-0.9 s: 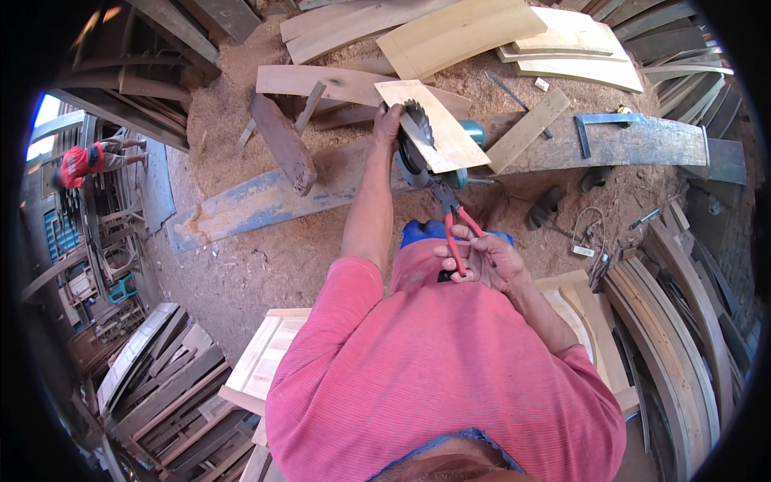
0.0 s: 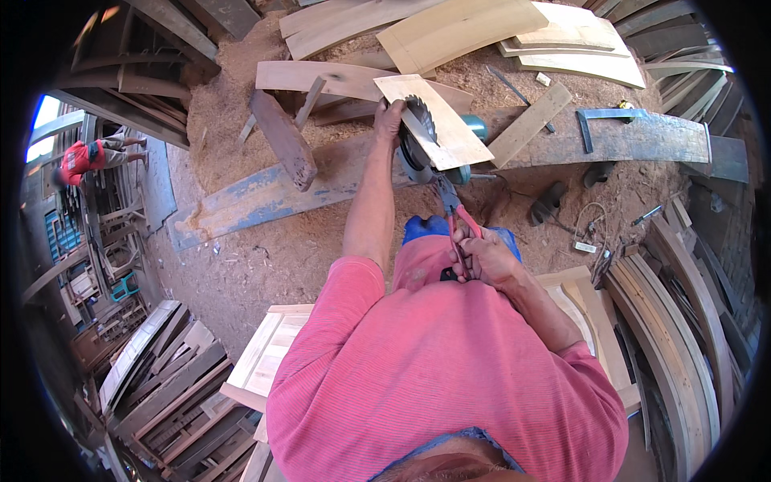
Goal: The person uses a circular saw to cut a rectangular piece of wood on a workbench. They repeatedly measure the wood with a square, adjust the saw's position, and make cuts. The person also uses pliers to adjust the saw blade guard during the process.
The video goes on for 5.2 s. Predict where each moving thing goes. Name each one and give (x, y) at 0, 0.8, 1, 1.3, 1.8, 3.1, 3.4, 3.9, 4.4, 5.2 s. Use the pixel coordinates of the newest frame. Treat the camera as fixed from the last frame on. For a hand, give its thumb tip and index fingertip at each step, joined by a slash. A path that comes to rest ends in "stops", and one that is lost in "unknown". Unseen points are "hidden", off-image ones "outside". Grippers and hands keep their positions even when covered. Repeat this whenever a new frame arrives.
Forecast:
right hand: (463, 244)/(457, 241) (492, 242)/(480, 236) (490, 226)/(481, 220) (486, 225)/(478, 218) (483, 221)/(476, 217) (490, 248)/(485, 244) (485, 243)/(480, 242) (489, 248)/(479, 243) (493, 243)/(484, 241) (484, 243)/(476, 234)

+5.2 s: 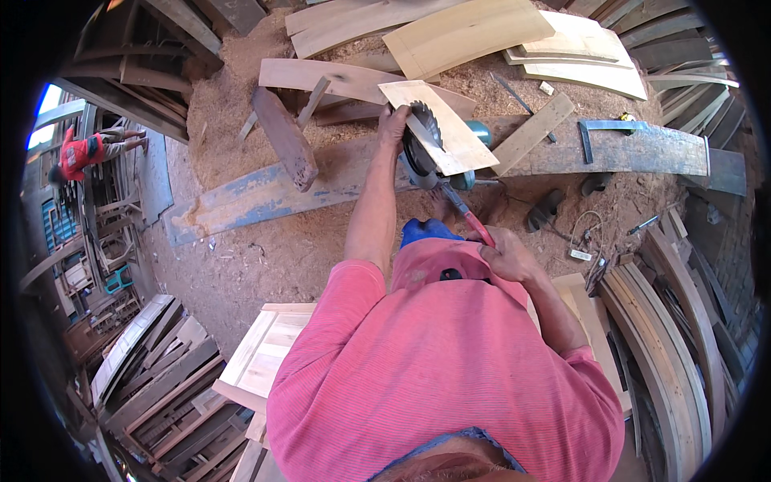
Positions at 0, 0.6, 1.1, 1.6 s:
right hand: (483, 249)/(475, 240) (484, 241)/(483, 241) (476, 247)/(475, 261) (533, 240)/(526, 239)

